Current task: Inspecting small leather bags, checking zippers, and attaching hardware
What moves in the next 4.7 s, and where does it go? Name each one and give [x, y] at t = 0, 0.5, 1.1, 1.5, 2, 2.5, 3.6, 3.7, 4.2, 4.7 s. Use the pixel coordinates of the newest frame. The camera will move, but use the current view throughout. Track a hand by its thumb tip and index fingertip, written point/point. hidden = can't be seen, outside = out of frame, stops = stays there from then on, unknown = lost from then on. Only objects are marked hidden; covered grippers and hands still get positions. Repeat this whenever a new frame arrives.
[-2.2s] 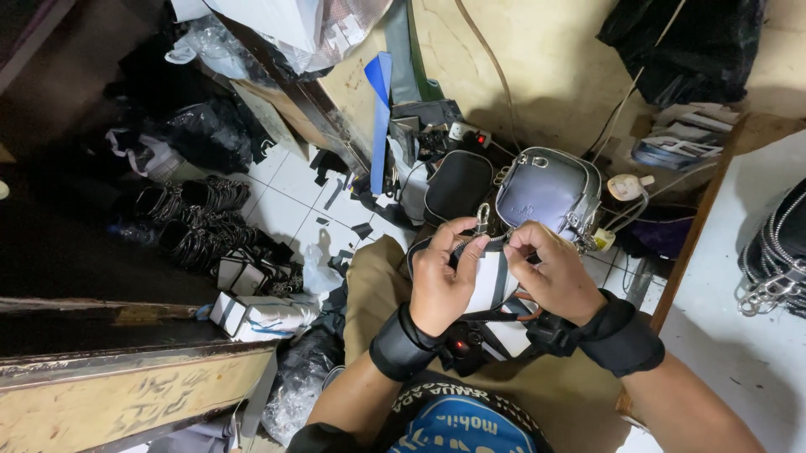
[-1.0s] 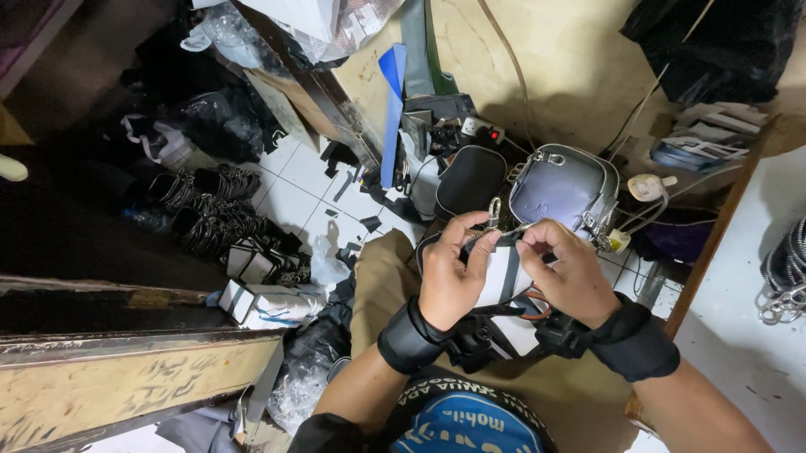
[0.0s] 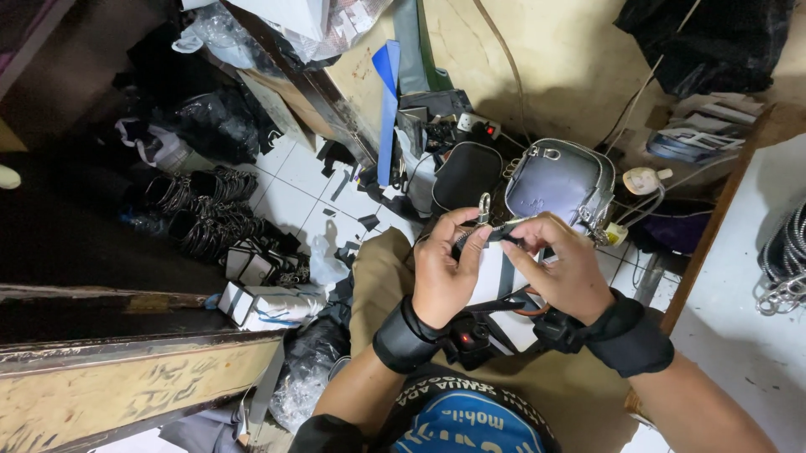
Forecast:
black zippered pouch panel with white backing: [495, 264] [498, 270] [507, 272] [498, 270] [499, 260] [486, 219] [474, 235] [466, 242] [550, 232] [572, 218]
left hand: [485, 230]/[479, 211] [489, 228]/[486, 211] [491, 232]/[486, 212] [483, 226]/[477, 209] [472, 217]/[466, 199] [507, 250]/[502, 207] [484, 234]/[471, 217] [488, 237]/[472, 211] [477, 198]/[456, 172] [456, 182]/[446, 161]
right hand: [508, 248]/[513, 237] [520, 248]/[519, 248] [517, 244]/[520, 244] [523, 241]/[530, 232] [528, 242]/[525, 239] [517, 242]/[515, 239] [577, 208]/[576, 185] [570, 205]/[568, 185] [593, 176]/[566, 169] [607, 168]/[574, 172]

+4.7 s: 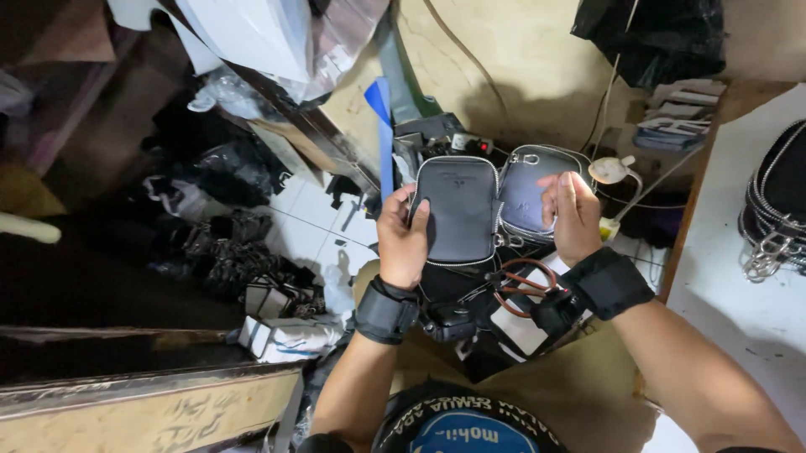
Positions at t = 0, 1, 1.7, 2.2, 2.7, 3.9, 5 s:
black zippered pouch panel with white backing: [456, 210] [429, 179] [442, 175] stops
black zippered pouch panel with white backing: [451, 279] [451, 279] [467, 268] [465, 274] [466, 272] [465, 213] [454, 241]
scissors with red-brown handles: [516, 284] [516, 284] [507, 291] [499, 282] [506, 277] [479, 276] [479, 276]
left hand: [427, 201]/[416, 183] [484, 197]/[469, 176] [465, 250]/[457, 242] [457, 250]/[450, 252] [453, 259]/[443, 255] [435, 206]/[451, 204] [476, 230]/[481, 227]
right hand: [567, 175]/[541, 182] [523, 220]/[528, 217] [525, 305]/[517, 276] [521, 300]/[512, 270] [530, 288]/[527, 262] [519, 219]/[525, 210] [499, 225]/[496, 221]

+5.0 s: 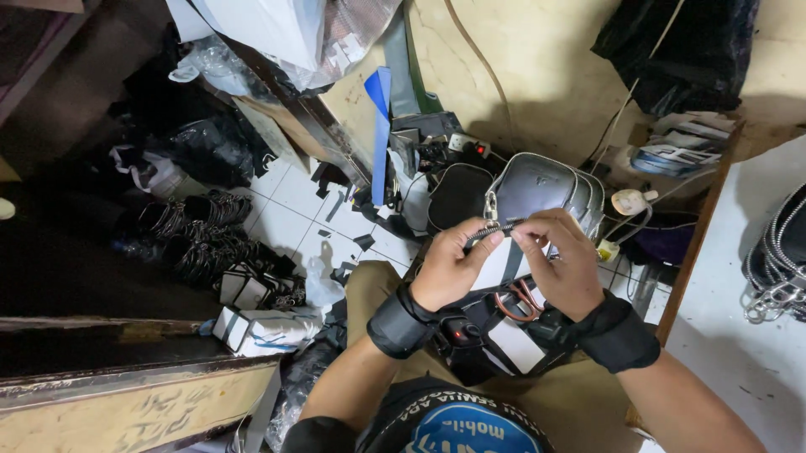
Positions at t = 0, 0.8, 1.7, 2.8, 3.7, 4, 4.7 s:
black zippered pouch panel with white backing: [501, 257] [502, 232] [508, 233] [510, 232] [505, 228] [507, 233] [496, 227]
left hand: [498, 238]/[502, 234] [490, 230]/[495, 225] [509, 240]/[511, 238] [499, 239]/[501, 235] [486, 232]/[491, 227] [495, 238]/[498, 234] [477, 229]/[484, 223]
right hand: [519, 234]/[517, 229] [516, 233]/[520, 223] [515, 236]/[519, 235] [514, 233]/[515, 234] [517, 236]/[524, 236] [513, 234]/[516, 238] [508, 245]/[514, 252]

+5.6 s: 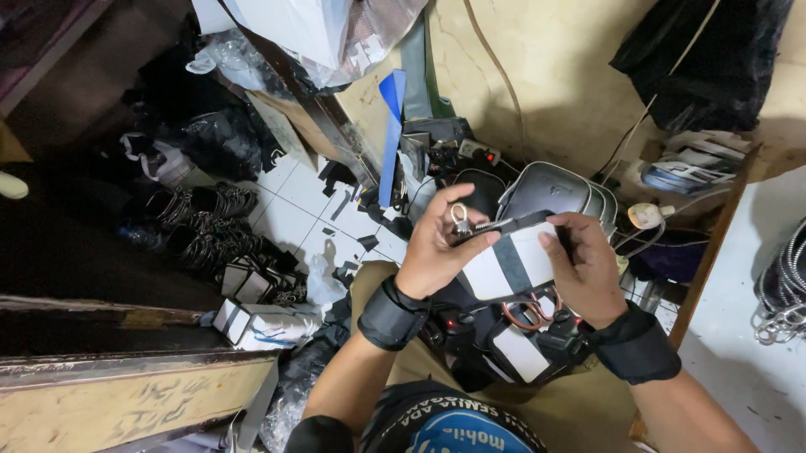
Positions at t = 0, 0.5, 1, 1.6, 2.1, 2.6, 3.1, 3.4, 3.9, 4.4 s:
black zippered pouch panel with white backing: [510, 258] [509, 250] [517, 239] [510, 244] [517, 243] stops
left hand: [495, 241]/[471, 191] [492, 230]/[488, 233] [503, 237]/[507, 248] [493, 237]/[497, 240] [507, 243]/[513, 241] [503, 240]/[509, 238] [503, 241]/[507, 239] [499, 240]/[505, 238] [502, 244]/[508, 244] [503, 244]/[508, 244]
right hand: [539, 237]/[548, 218] [528, 241]/[543, 226] [503, 253]/[513, 242] [527, 246]/[525, 237] [521, 242]/[521, 243] [515, 243]/[523, 237] [513, 250]/[522, 241] [516, 250]/[521, 253] [516, 247]/[518, 249] [518, 246]/[521, 243]

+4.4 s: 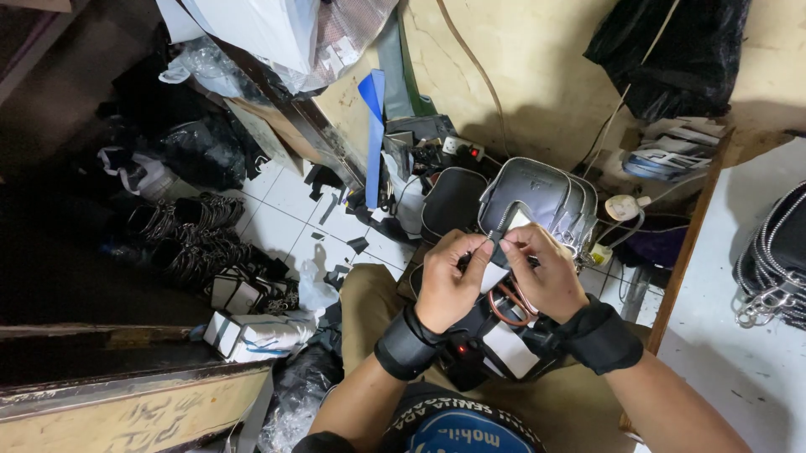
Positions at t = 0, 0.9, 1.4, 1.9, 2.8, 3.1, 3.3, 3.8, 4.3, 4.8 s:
black zippered pouch panel with white backing: [501, 243] [500, 243] [500, 244] [500, 248] [499, 248] [497, 248] [496, 249] [494, 249] [482, 251] [483, 218]
left hand: [486, 245]/[491, 245] [485, 244]/[489, 245] [483, 242]/[487, 243] [482, 243]/[485, 246] [486, 247]/[490, 250] [481, 242]/[484, 247] [485, 243]/[488, 248] [481, 241]/[482, 247] [450, 213]/[448, 200] [481, 243]/[469, 230]
right hand: [503, 245]/[506, 242] [497, 248]/[504, 242] [501, 250]/[510, 242] [515, 245]/[511, 246] [502, 248]/[505, 249] [501, 249]/[509, 245] [499, 247]/[503, 247] [498, 247]/[501, 246] [525, 229]/[531, 223] [526, 220]/[534, 211]

